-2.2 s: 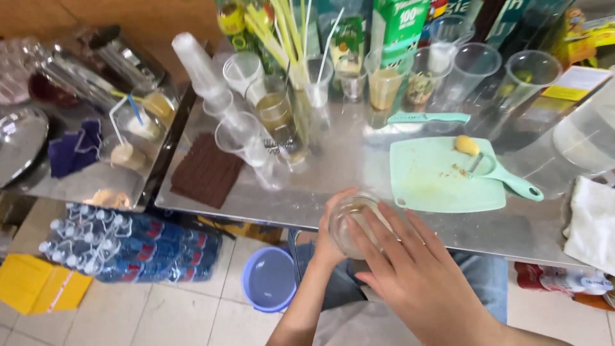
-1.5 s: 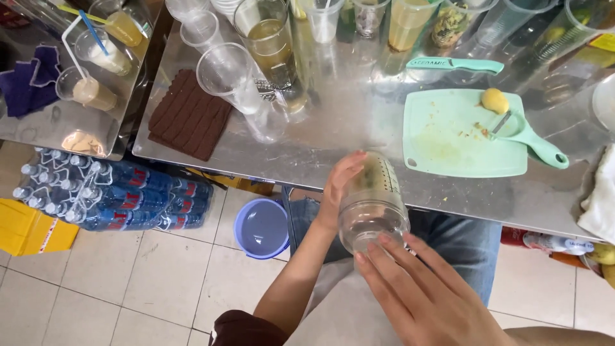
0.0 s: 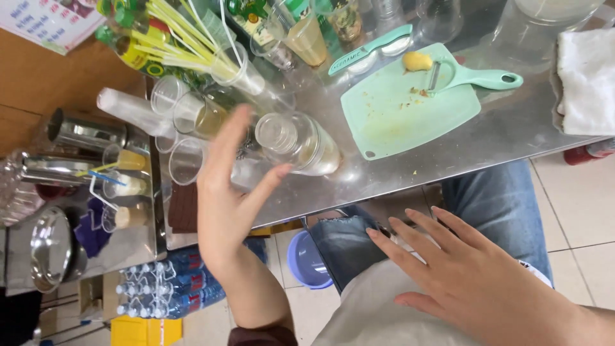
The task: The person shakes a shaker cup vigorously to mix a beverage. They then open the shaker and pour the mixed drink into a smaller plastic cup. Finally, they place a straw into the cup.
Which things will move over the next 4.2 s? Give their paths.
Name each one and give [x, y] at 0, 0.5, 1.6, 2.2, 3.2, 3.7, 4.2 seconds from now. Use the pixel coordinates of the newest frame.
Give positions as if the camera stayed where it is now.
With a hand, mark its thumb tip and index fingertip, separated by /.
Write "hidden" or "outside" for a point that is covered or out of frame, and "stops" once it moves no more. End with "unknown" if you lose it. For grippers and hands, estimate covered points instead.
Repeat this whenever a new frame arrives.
clear plastic cocktail shaker: [300, 144] [300, 144] [300, 144] [300, 144] [300, 138] [389, 122] [404, 148]
left hand: [280, 159]/[229, 111] [301, 160]/[276, 111] outside/[163, 327] outside [276, 169]/[265, 164] [277, 173]/[267, 167] [277, 173]/[271, 165]
right hand: [397, 303]/[376, 233] [403, 306]/[383, 234] [410, 305]/[382, 237] [418, 301]/[384, 233] [300, 174]/[317, 98] [420, 100]/[368, 99] [442, 120]/[379, 109]

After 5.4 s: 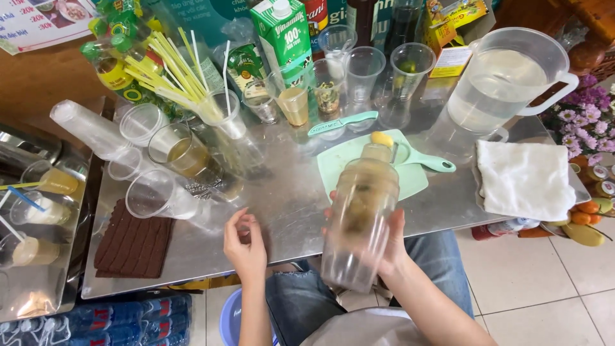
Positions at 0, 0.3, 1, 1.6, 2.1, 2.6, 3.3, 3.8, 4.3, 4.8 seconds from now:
clear plastic cocktail shaker: [361, 216] [376, 213] [369, 210] [358, 213] [345, 216] [350, 202] [382, 215] [386, 211] [373, 203] [367, 189]
right hand: [406, 205]/[345, 191] [411, 189]/[344, 186] [404, 186]/[345, 183] [385, 191]/[340, 186] [379, 188]/[331, 189] [376, 175]/[332, 182] [411, 180]/[357, 175] [414, 184]/[352, 172] [402, 176]/[349, 166] [403, 168]/[345, 164]

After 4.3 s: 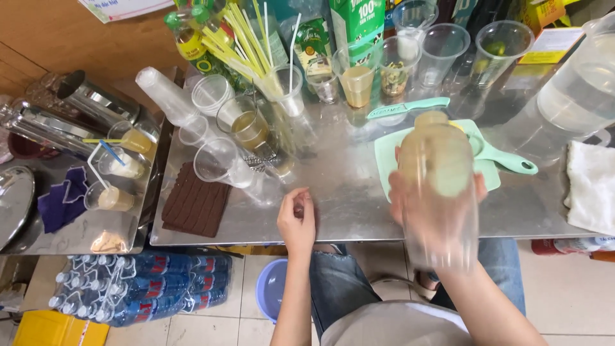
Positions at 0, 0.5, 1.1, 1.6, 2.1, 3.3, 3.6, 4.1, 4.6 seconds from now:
clear plastic cocktail shaker: [438, 192] [434, 177] [448, 193] [425, 171] [406, 169] [342, 167] stops
right hand: [478, 167]/[414, 151] [480, 158]/[410, 148] [484, 164]/[410, 159] [460, 150]/[401, 146] [447, 158]/[378, 145] [354, 211]/[396, 139] [483, 188]/[490, 172] [480, 182]/[497, 169] [477, 183]/[490, 173]

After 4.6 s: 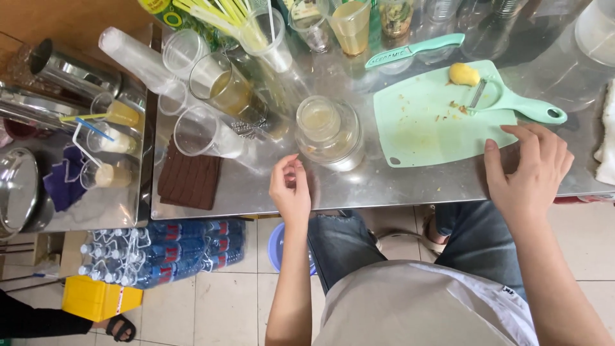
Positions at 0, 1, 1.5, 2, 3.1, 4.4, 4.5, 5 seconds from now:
clear plastic cocktail shaker: [329, 134] [329, 134] [329, 134] [329, 134] [296, 133] [280, 146] [275, 142] [284, 156]
left hand: [297, 164]/[296, 158] [299, 166]/[297, 158] [298, 165]/[290, 156] [326, 171]/[274, 149] [336, 160]/[276, 119] [323, 171]/[278, 128] [319, 169]/[271, 128] [322, 176]/[277, 129]
right hand: [492, 142]/[507, 129] [492, 144]/[506, 132] [492, 144]/[517, 127] [492, 146]/[520, 125] [491, 146]/[515, 127] [489, 145]/[504, 132] [490, 145]/[505, 134] [492, 147]/[505, 137]

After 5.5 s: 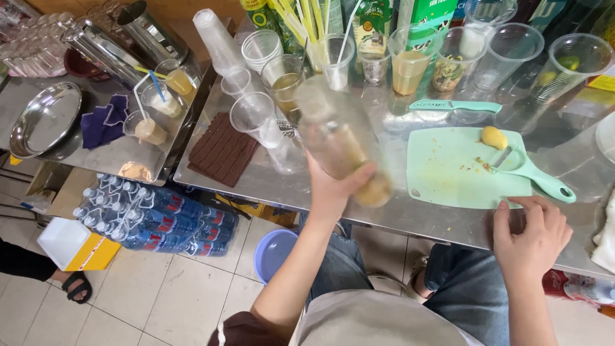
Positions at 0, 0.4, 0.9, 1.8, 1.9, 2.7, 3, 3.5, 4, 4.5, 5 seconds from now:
clear plastic cocktail shaker: [341, 140] [315, 147] [364, 189] [376, 190] [373, 179] [340, 173] [354, 182] [374, 190] [376, 199] [357, 182] [365, 181]
left hand: [374, 170]/[328, 123] [333, 163]/[297, 133] [345, 191]/[356, 166] [349, 184]/[383, 167] [358, 181]/[382, 166] [323, 172]/[347, 160] [347, 185]/[358, 164] [346, 190]/[376, 167] [363, 191]/[373, 174] [340, 174]/[361, 158] [348, 179]/[373, 171]

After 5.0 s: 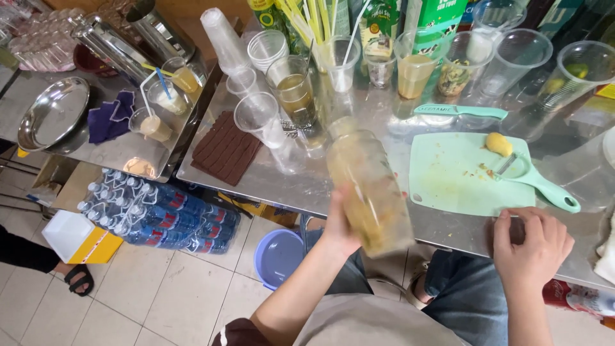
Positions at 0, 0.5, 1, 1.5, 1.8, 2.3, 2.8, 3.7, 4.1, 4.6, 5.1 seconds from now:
clear plastic cocktail shaker: [369, 188] [389, 202] [362, 184] [363, 174] [383, 192] [369, 179] [374, 194] [351, 181] [343, 172] [354, 151] [372, 152]
left hand: [351, 186]/[377, 178] [363, 197]/[396, 177] [354, 180]/[357, 175] [339, 165]/[377, 155] [370, 190]/[389, 174] [342, 173]/[387, 163] [347, 176]/[382, 172] [338, 175]/[365, 163] [322, 168]/[356, 154] [375, 178]/[334, 134] [388, 183]/[343, 118]

